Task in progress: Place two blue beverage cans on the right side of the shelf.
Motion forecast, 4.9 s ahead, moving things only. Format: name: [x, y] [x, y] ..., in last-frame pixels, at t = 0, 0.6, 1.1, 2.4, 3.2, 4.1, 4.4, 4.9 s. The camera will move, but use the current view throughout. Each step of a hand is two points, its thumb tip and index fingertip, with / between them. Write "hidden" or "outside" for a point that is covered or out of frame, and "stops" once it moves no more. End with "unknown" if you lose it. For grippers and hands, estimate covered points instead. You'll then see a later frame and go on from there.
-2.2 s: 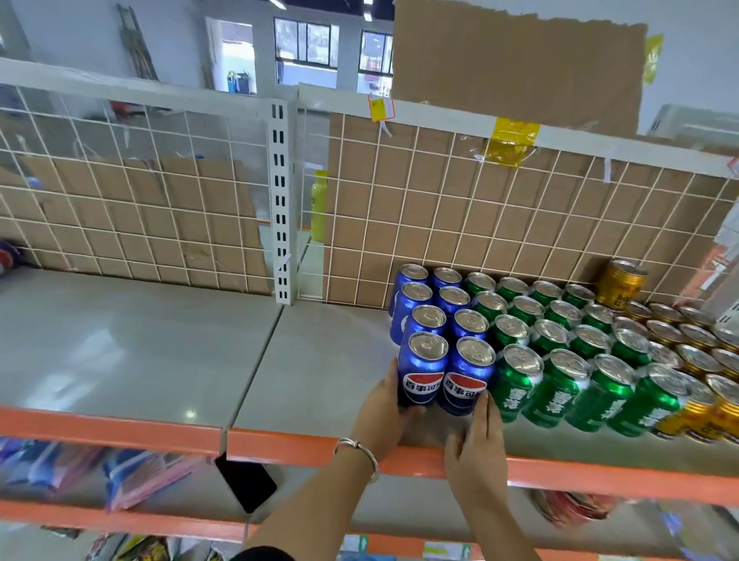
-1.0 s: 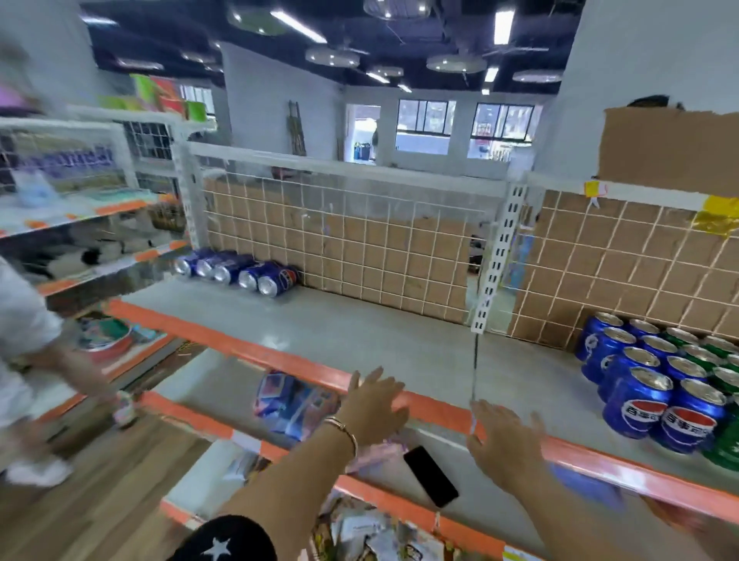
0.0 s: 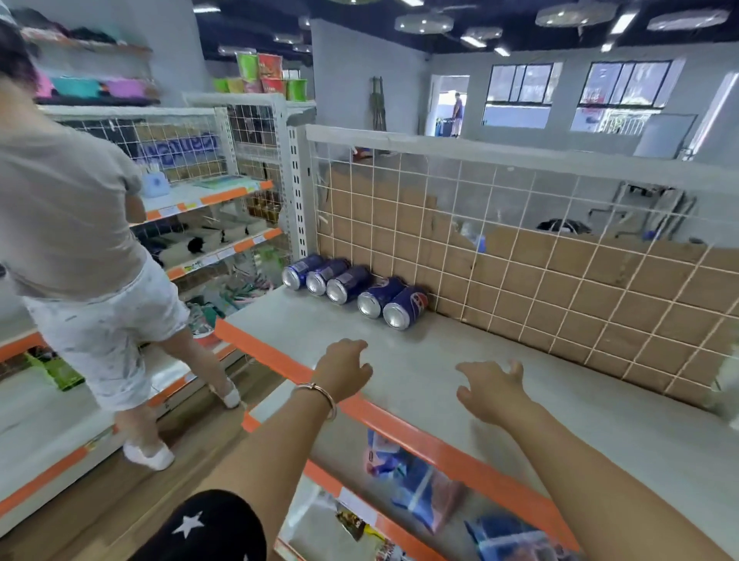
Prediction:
blue Pepsi can: [405, 308] [405, 308] [411, 309] [491, 362] outside outside outside outside
blue Pepsi can: [380, 296] [387, 289] [387, 297] [450, 344] outside outside outside outside
left hand: [367, 364]/[363, 342] [381, 300]/[382, 282] [385, 287]/[386, 283] [461, 348]/[449, 349] outside outside outside outside
right hand: [463, 380]/[457, 363] [417, 307]/[414, 321] [403, 304]/[413, 316] [472, 349]/[483, 348] outside outside outside outside

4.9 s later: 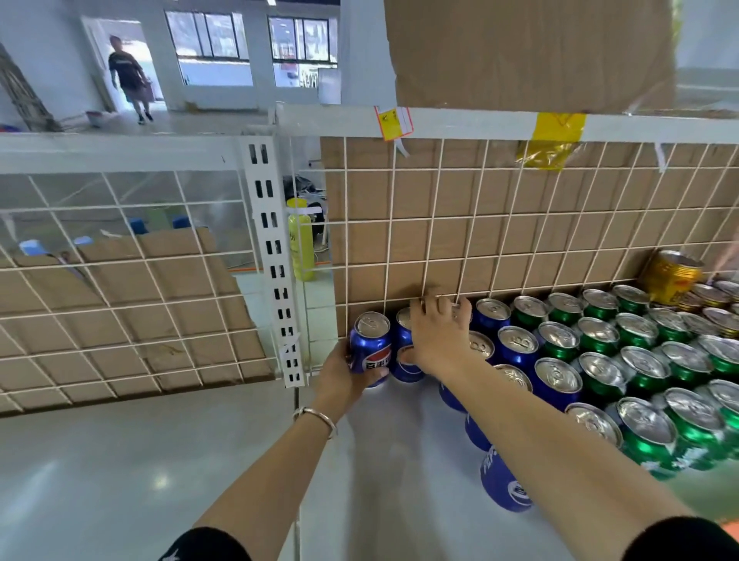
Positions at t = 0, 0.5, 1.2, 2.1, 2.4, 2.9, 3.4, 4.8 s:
blue Pepsi can: [405, 346] [408, 331] stops
blue Pepsi can: [369, 347] [402, 377] [422, 376] [422, 369] stops
left hand: [390, 373]/[363, 344] [422, 404]/[402, 384] [399, 420]/[373, 387] outside outside outside outside outside
right hand: [399, 352]/[415, 299] [411, 362]/[398, 316] [426, 412]/[420, 350] outside outside outside outside outside

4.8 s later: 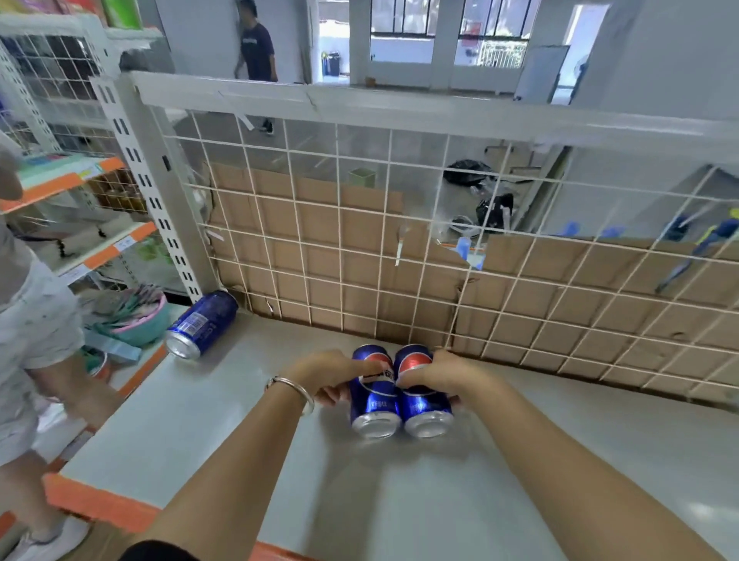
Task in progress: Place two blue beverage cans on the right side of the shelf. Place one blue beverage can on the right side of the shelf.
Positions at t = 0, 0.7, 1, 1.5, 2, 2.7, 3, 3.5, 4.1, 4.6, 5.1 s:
blue Pepsi can: [421, 391] outside outside outside outside outside stops
blue Pepsi can: [374, 391] outside outside outside outside outside outside outside stops
left hand: [387, 361]/[355, 387] outside outside outside outside outside outside outside outside [186, 504]/[168, 463] [176, 377]/[165, 345]
right hand: [395, 387]/[417, 374] outside outside outside outside outside outside outside outside/[452, 557] [339, 415]/[316, 391] [265, 364]/[253, 345]

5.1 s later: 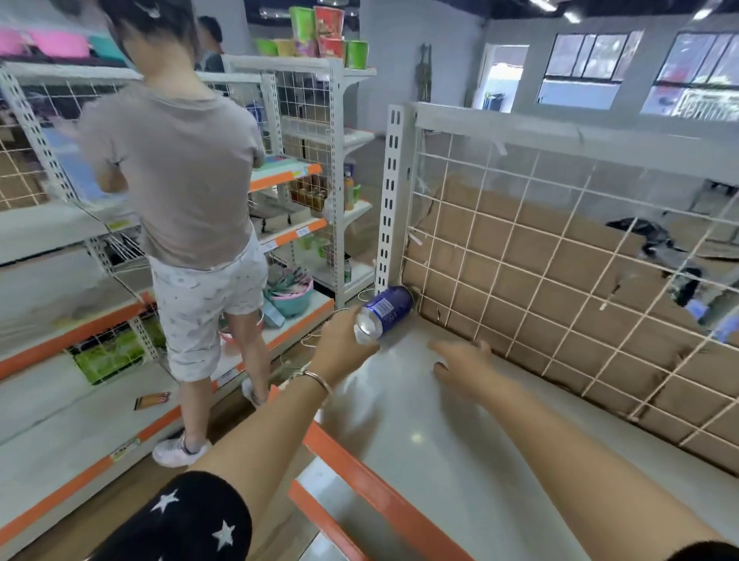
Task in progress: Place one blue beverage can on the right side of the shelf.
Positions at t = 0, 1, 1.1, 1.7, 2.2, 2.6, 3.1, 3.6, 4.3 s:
blue Pepsi can: [383, 313] [421, 346] [440, 357] outside hidden hidden hidden hidden hidden
left hand: [376, 344]/[368, 317] [396, 328]/[403, 336] [414, 336]/[420, 345] outside unknown
right hand: [437, 360]/[426, 340] [391, 324]/[413, 344] [413, 337]/[430, 356] outside unknown

